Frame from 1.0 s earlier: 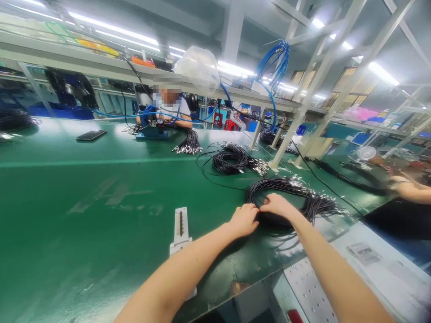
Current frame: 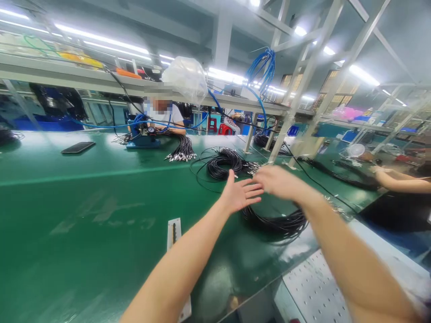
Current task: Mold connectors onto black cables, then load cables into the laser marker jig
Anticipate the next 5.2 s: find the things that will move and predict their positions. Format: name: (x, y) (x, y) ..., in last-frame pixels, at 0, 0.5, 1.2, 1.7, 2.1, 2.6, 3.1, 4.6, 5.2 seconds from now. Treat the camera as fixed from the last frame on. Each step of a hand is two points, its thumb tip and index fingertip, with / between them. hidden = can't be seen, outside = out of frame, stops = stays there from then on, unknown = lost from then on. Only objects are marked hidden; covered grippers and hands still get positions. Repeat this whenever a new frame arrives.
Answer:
small bunch of black cables: (283, 215) (207, 232) outside outside outside outside outside outside outside
left hand: (240, 172)/(257, 183) (158, 195)/(154, 204) outside (20, 306)/(56, 274) (148, 244)/(147, 254) (176, 247)/(171, 258) (153, 219)/(151, 220) (158, 315)/(157, 295) outside
right hand: (257, 180)/(260, 181) (307, 195)/(302, 191) (32, 311)/(32, 274) (58, 261)/(64, 255) (192, 202)/(183, 199) (176, 230)/(166, 224) (186, 260)/(178, 241) (156, 303)/(148, 308) (166, 295)/(152, 298)

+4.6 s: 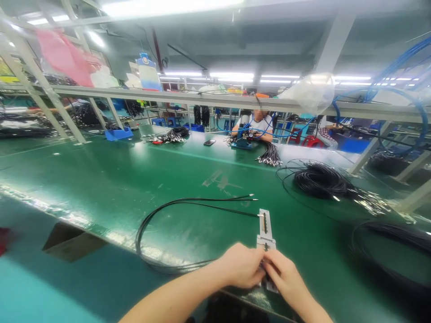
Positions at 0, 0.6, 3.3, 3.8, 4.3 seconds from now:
small bunch of black cables: (139, 238) (141, 236) (155, 211) stops
left hand: (263, 274)/(260, 259) (211, 258)/(215, 254) unknown

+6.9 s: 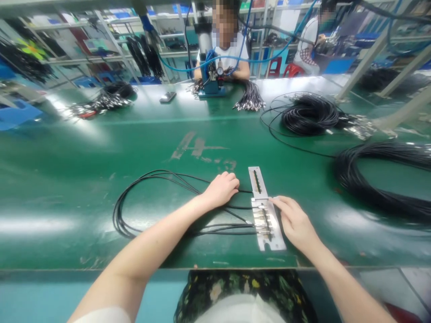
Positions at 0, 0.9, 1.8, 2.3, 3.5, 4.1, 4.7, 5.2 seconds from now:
left hand: (237, 190)/(235, 189) (240, 213)/(246, 211) (235, 219)/(237, 218) (250, 218)/(249, 223) (243, 229)/(243, 227) (244, 223)/(242, 229) (248, 231)/(259, 221) (245, 237)/(241, 238)
right hand: (286, 212)/(270, 201) (282, 217)/(266, 213) (270, 234)/(255, 226) (287, 236)/(275, 228) (287, 226)/(270, 215) (292, 231)/(273, 223) (287, 230)/(270, 224) (294, 232)/(279, 227)

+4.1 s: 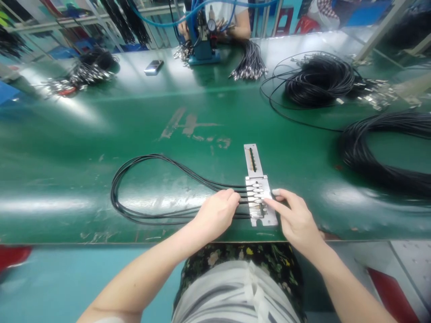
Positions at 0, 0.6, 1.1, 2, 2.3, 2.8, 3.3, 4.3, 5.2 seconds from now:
small bunch of black cables: (114, 192) (120, 186) (110, 194) (117, 192) (119, 192) (125, 182) (121, 188) (125, 184) (105, 194)
left hand: (236, 201)/(234, 207) (239, 209)/(252, 199) (235, 215)/(232, 215) (241, 208)/(240, 213) (240, 206)/(240, 210) (245, 213)/(255, 203) (235, 215)/(240, 214) (246, 220)/(257, 211) (267, 227)/(266, 192)
right hand: (284, 209)/(265, 201) (280, 208)/(263, 202) (286, 209)/(271, 205) (288, 211)/(273, 206) (284, 213)/(265, 205) (282, 213)/(264, 205) (292, 219)/(272, 208) (285, 218)/(266, 211) (277, 173)/(264, 173)

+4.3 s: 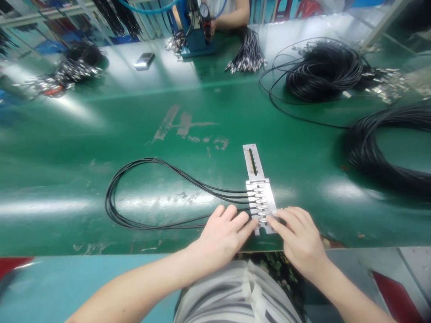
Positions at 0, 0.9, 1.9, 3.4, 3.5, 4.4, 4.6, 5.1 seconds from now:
small bunch of black cables: (110, 199) (87, 212) (76, 219) (256, 201) (252, 196) (303, 299) (361, 318) outside
hinged metal cable jig: (261, 199) (264, 205) (266, 211) (262, 182) (259, 178) outside outside outside
left hand: (246, 231)/(257, 220) (268, 240)/(267, 200) (248, 200)/(250, 190) unknown
right hand: (287, 228)/(267, 220) (278, 178)/(265, 178) (276, 220)/(272, 218) (268, 212)/(282, 201) (269, 213)/(284, 202) outside outside outside

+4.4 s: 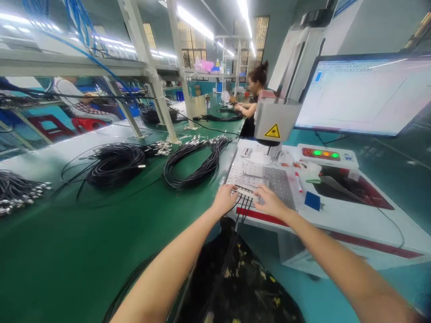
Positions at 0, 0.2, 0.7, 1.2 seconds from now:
small bunch of black cables: (215, 283) (240, 238) (251, 208) (250, 209)
hinged metal cable jig: (246, 193) (254, 185) (258, 176) (257, 177)
left hand: (236, 192)/(237, 189) (244, 186)/(247, 185) (248, 180)/(250, 180) (248, 180)/(250, 180)
right hand: (257, 201)/(255, 196) (265, 190)/(262, 188) (268, 181)/(267, 181) (303, 177)/(296, 177)

